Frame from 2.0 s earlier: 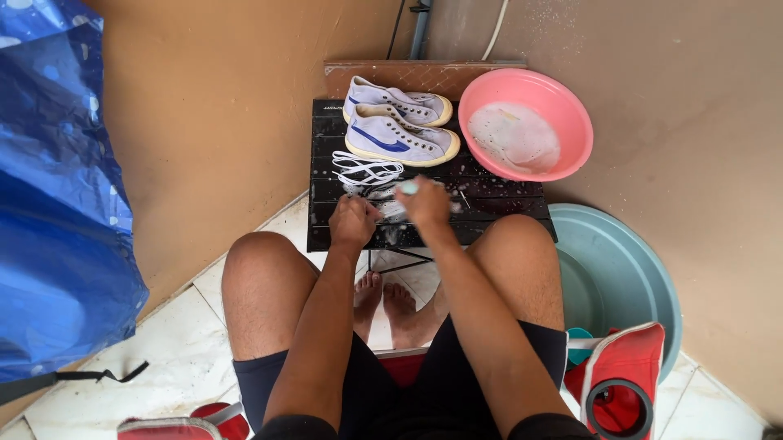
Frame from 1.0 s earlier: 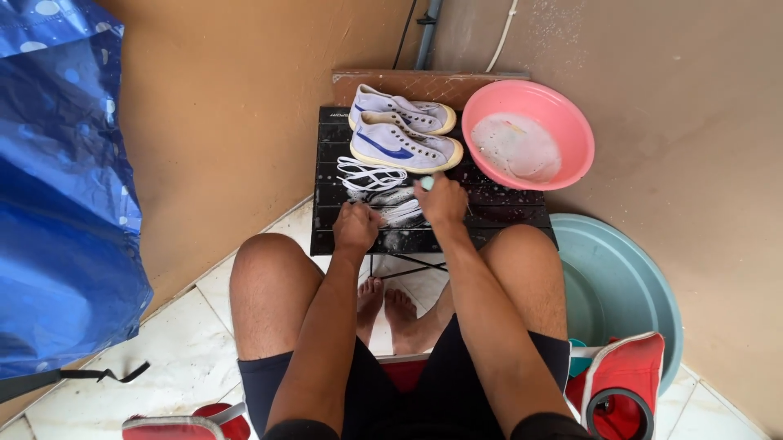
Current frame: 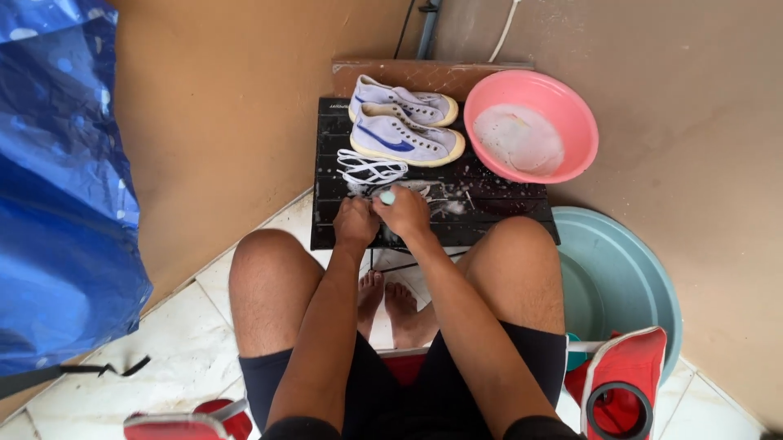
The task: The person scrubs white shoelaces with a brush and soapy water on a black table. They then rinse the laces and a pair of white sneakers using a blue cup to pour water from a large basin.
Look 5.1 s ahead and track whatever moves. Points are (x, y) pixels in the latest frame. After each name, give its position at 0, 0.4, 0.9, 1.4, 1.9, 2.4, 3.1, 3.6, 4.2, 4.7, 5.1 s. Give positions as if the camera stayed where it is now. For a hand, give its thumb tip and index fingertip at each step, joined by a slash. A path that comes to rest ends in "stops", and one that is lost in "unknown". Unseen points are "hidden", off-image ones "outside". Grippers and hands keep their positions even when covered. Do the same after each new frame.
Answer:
mint green scrub brush: (388, 197) (395, 188) (388, 200) (399, 200) (446, 177) (425, 185) (407, 194) (394, 198) (411, 182) (390, 200) (395, 199)
white shoelace bundle: (377, 204) (382, 211) (383, 211) (385, 210) (402, 214) (393, 226) (385, 218) (378, 216) (395, 207) (376, 205) (378, 204)
left hand: (379, 213)/(372, 217) (380, 214)/(375, 219) (381, 210)/(371, 216) (383, 217)/(376, 220) (415, 221)/(390, 240) (392, 232)/(396, 225) (380, 222)/(368, 216) (384, 216)/(380, 213) (386, 208)/(375, 213) (378, 209)/(372, 214) (379, 211)/(375, 214)
right hand: (375, 199)/(390, 196) (378, 192)/(392, 190) (376, 202)/(386, 199) (386, 199)/(400, 202) (434, 178)/(442, 178) (422, 188)/(432, 181) (407, 213)/(408, 193) (383, 193)/(397, 199) (395, 182)/(410, 186) (374, 202)/(391, 204) (379, 203)/(393, 201)

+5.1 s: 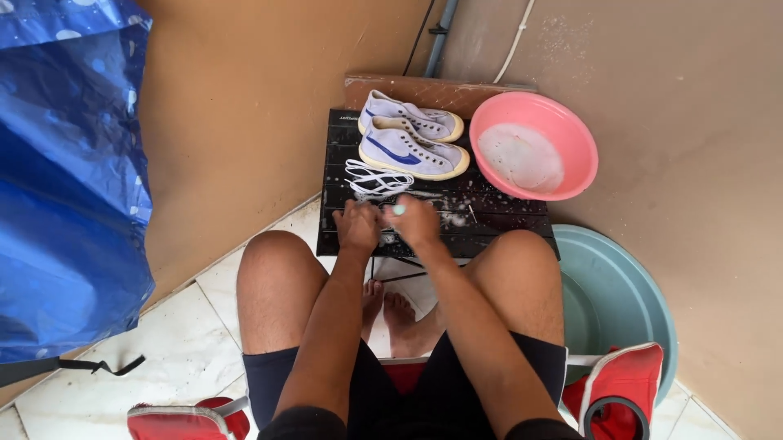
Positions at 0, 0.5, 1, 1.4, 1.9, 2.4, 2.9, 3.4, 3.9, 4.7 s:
mint green scrub brush: (399, 210) (427, 197) (439, 190) (432, 190) (409, 192) (394, 201) (392, 212) (506, 132) (518, 173) (518, 173)
white shoelace bundle: (380, 215) (402, 215) (405, 214) (405, 216) (396, 221) (383, 222) (392, 216) (402, 209) (398, 214) (386, 212)
left hand: (382, 222)/(377, 225) (383, 216)/(377, 222) (382, 217)/(380, 223) (384, 218)/(378, 223) (386, 217)/(381, 222) (385, 224)/(377, 222) (381, 224)/(375, 228) (385, 218)/(378, 220) (364, 185)/(357, 159) (375, 194)/(363, 198)
right hand: (382, 214)/(396, 212) (411, 197)/(428, 199) (427, 190)/(441, 194) (420, 188)/(435, 192) (397, 188)/(411, 195) (378, 204)/(389, 205) (380, 213)/(391, 213) (495, 118)/(504, 131) (459, 166)/(460, 157) (387, 198)/(389, 194)

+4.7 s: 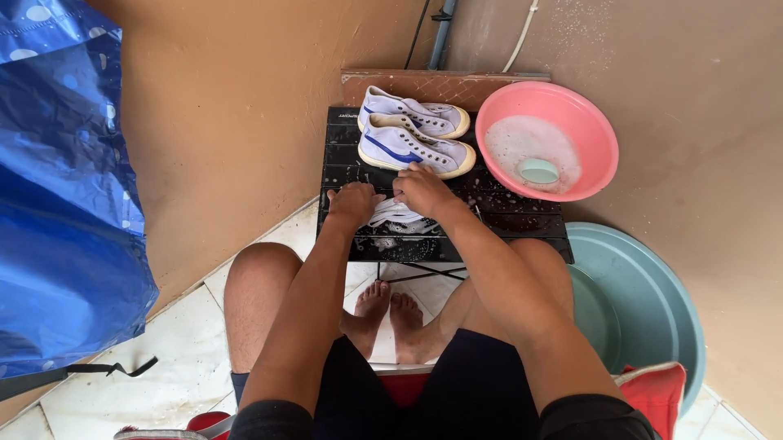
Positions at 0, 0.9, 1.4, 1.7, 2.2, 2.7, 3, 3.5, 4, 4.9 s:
white shoelace bundle: (394, 214) (367, 217) (379, 211) (382, 211) (376, 211) (396, 207) (391, 210) (400, 191) (396, 177) (409, 180)
small blue cup: hidden (527, 309) (515, 302) (552, 319) (518, 325) (575, 304) (628, 274) (493, 185) (433, 152) (438, 138)
left hand: (382, 196)/(371, 199) (434, 218)/(429, 191) (448, 226)/(444, 203) (450, 225)/(447, 205) (441, 226)/(439, 197) (404, 218)/(397, 203) (405, 217)/(396, 209) (419, 182)/(416, 192) (404, 177)/(413, 183) (413, 189)/(415, 183)
right hand: (394, 200)/(396, 195) (568, 332)/(579, 333) (519, 312)/(525, 315) (561, 337)/(567, 316) (509, 334)/(505, 334) (584, 316)/(583, 308) (641, 288)/(637, 276) (509, 198)/(504, 187) (448, 157)/(449, 138) (456, 143)/(460, 119)

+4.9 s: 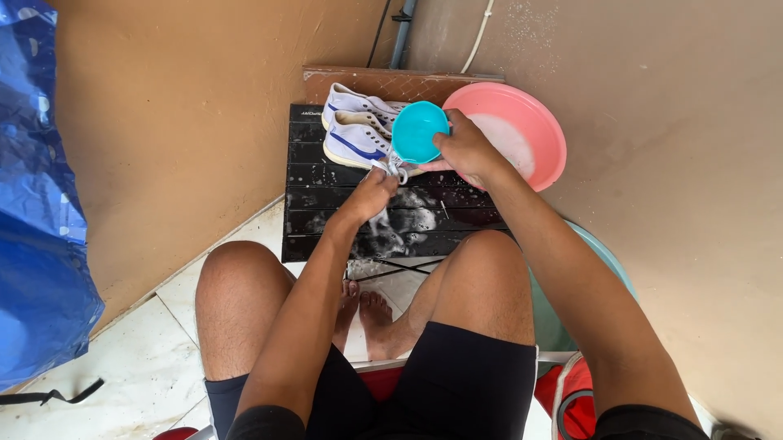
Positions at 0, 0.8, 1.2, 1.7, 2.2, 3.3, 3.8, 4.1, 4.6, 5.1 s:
white shoelace bundle: (390, 174) (398, 173) (383, 202) (403, 197) (403, 197) (412, 199) (383, 186) (369, 205) (380, 186) (374, 166)
small blue cup: (420, 132) (412, 143) (558, 186) (514, 325) (493, 311) (472, 164) (409, 151) (406, 149) (406, 141) (400, 134)
left hand: (394, 183)/(394, 177) (400, 188)/(399, 181) (439, 212)/(449, 191) (465, 232)/(472, 220) (467, 228)/(477, 219) (400, 198)/(388, 197) (377, 161)/(384, 180) (378, 169)/(386, 184) (378, 183)/(375, 174) (384, 163)/(377, 171)
right hand: (438, 137)/(439, 114) (418, 157)/(426, 116) (561, 199)/(577, 162) (503, 326)/(521, 322) (493, 329)/(492, 326) (492, 172)/(491, 171) (428, 157)/(421, 149) (424, 155)/(416, 140) (423, 145)/(422, 126) (416, 143)/(416, 125)

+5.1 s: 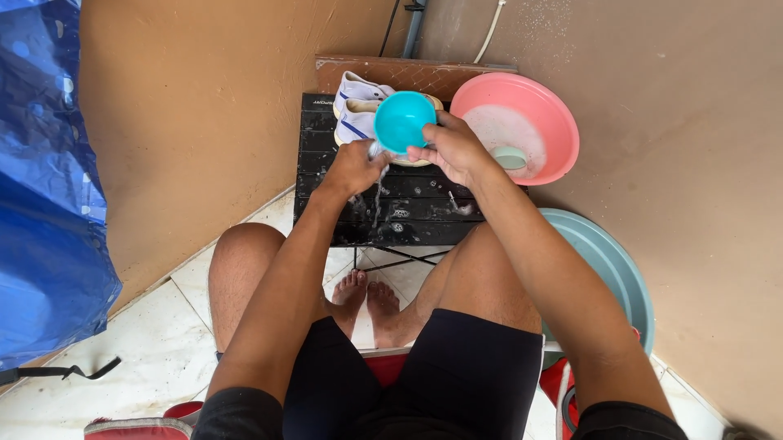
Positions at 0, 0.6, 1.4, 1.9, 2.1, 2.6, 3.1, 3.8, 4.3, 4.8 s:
white shoelace bundle: (376, 152) (376, 194) (343, 144) (331, 174) (333, 171) (330, 180) stops
small blue cup: (405, 122) (391, 138) (418, 133) (407, 206) (407, 203) (446, 200) (446, 200) (446, 200) (441, 204) (446, 181)
white sneaker with blue swoosh: (358, 126) (358, 126) (358, 126) (358, 126) (358, 126) (389, 141) (382, 142) (363, 158) (349, 166) (356, 183)
white sneaker with blue swoosh: (366, 90) (366, 90) (366, 90) (366, 90) (366, 90) (392, 102) (390, 111) (399, 134) (394, 161) (391, 166)
left hand: (389, 151)/(382, 159) (372, 151)/(381, 157) (353, 162)/(340, 150) (342, 204)/(325, 186) (354, 197)/(324, 170) (351, 122)/(344, 107) (358, 94)/(363, 79) (387, 123)/(373, 125) (383, 110)/(365, 106) (373, 109)/(359, 114)
right hand: (421, 131)/(422, 114) (394, 154)/(409, 132) (441, 137)/(443, 104) (414, 207)/(425, 193) (419, 201)/(422, 188) (427, 144)/(430, 135) (395, 126)/(402, 121) (376, 149)/(387, 141) (441, 186)/(447, 183) (458, 179)/(464, 157)

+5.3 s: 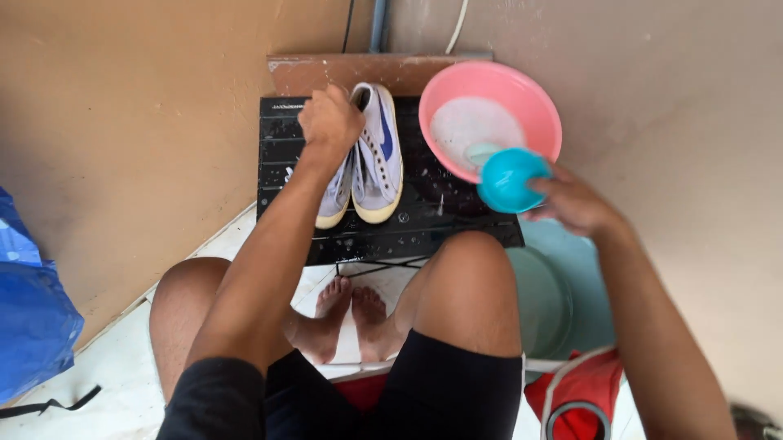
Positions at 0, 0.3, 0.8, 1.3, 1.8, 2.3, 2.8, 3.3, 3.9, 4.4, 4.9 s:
small blue cup: (514, 180) (586, 242) (536, 329) (491, 323) (557, 273) (521, 153) (443, 85) (444, 34) (450, 36) (444, 38) (413, 64)
white sneaker with blue swoosh: (335, 189) (334, 187) (349, 216) (339, 180) (339, 180) (326, 182) (320, 177) (333, 149) (336, 161) (323, 167) (372, 163)
white sneaker with blue swoosh: (377, 155) (380, 160) (381, 194) (368, 170) (368, 170) (388, 188) (385, 182) (408, 149) (410, 158) (404, 177) (418, 128)
left hand: (348, 107)/(344, 112) (369, 103)/(345, 95) (423, 133)/(406, 143) (486, 239)/(496, 225) (451, 152)/(444, 156) (372, 138)/(361, 108) (376, 116)/(366, 127) (373, 103)/(373, 112) (375, 109)/(379, 108) (383, 112)/(396, 109) (373, 80)/(380, 81)
right hand: (530, 183)/(529, 160) (606, 239)/(593, 247) (524, 325)/(546, 326) (500, 330)/(496, 317) (563, 283)/(557, 278) (536, 164)/(525, 163) (459, 96)/(451, 95) (469, 43)/(464, 48) (470, 50)/(461, 32) (467, 43)/(456, 12) (415, 63)/(440, 54)

